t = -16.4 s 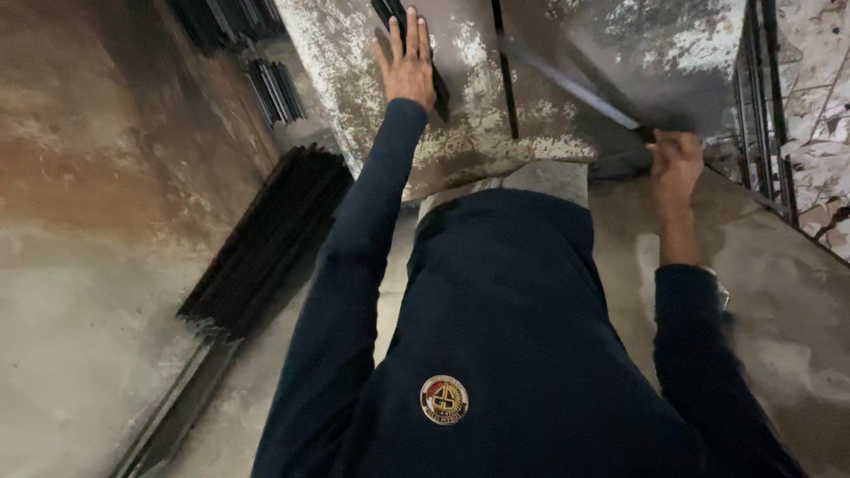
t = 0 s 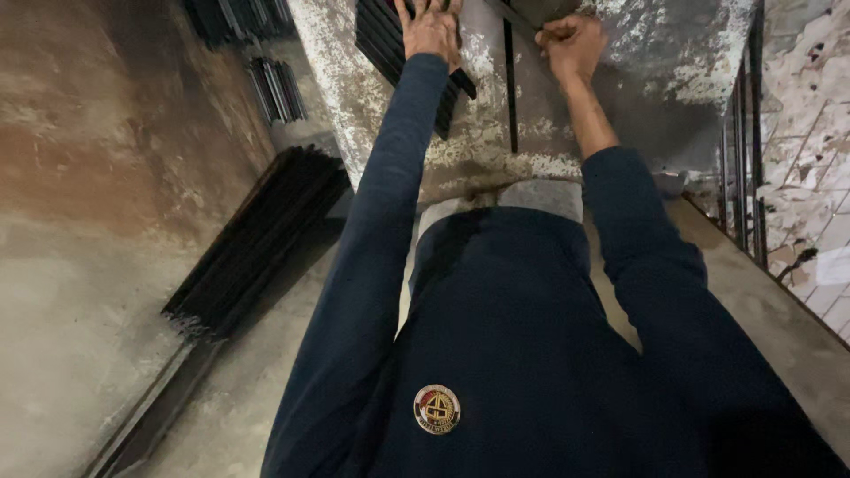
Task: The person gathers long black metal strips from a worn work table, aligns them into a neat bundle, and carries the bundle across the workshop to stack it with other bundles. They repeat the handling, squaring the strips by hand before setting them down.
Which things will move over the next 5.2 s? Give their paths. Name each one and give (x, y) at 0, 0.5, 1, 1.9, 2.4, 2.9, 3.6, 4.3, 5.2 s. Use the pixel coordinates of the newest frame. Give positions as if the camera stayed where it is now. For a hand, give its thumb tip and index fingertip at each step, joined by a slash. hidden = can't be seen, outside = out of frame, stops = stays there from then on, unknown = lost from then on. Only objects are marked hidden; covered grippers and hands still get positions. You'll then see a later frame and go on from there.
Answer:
long black metal strip: (521, 23) (592, 45) (593, 174) hidden hidden hidden hidden hidden hidden
bundle of short black strips: hidden hidden (404, 94) (410, 127) (410, 127) (410, 127) (418, 129) (420, 154) (401, 157)
right hand: (534, 9)/(538, 11) (595, 33)/(599, 33) (601, 172)/(607, 173) (522, 194)/(525, 173) outside (529, 304)/(536, 276) (627, 288)/(648, 266) (649, 295)/(674, 272) (759, 107)/(763, 110)

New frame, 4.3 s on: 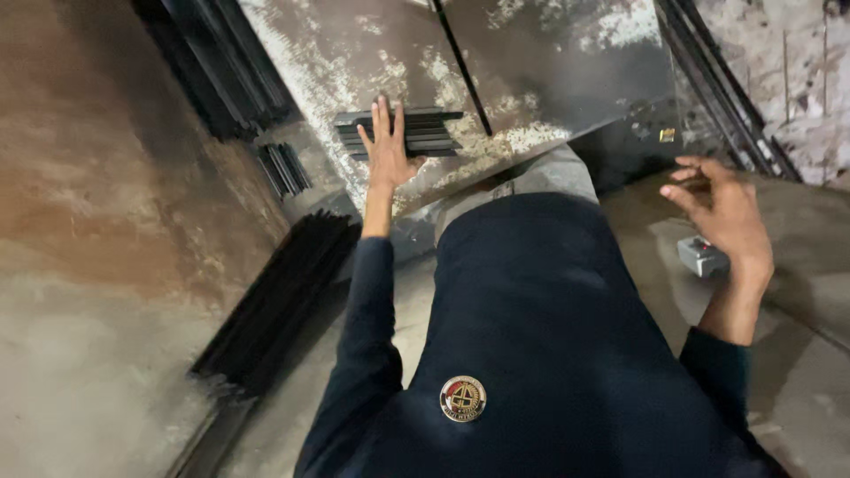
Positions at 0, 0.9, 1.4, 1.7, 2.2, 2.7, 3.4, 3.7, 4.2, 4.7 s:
bundle of short black strips: (400, 134) (384, 144) stops
long black metal strip: hidden hidden hidden hidden outside outside (649, 92) (658, 86) (640, 56) (627, 74)
left hand: (423, 160)/(398, 102) (636, 46)/(652, 18) (563, 99)/(560, 82) (601, 80)/(587, 65) (654, 26)/outside outside (577, 59)/(544, 39) (525, 45)/outside (402, 134)/(399, 103) (403, 125)/(402, 109)
right hand: (666, 189)/(682, 160) (707, 24)/(713, 27) unknown

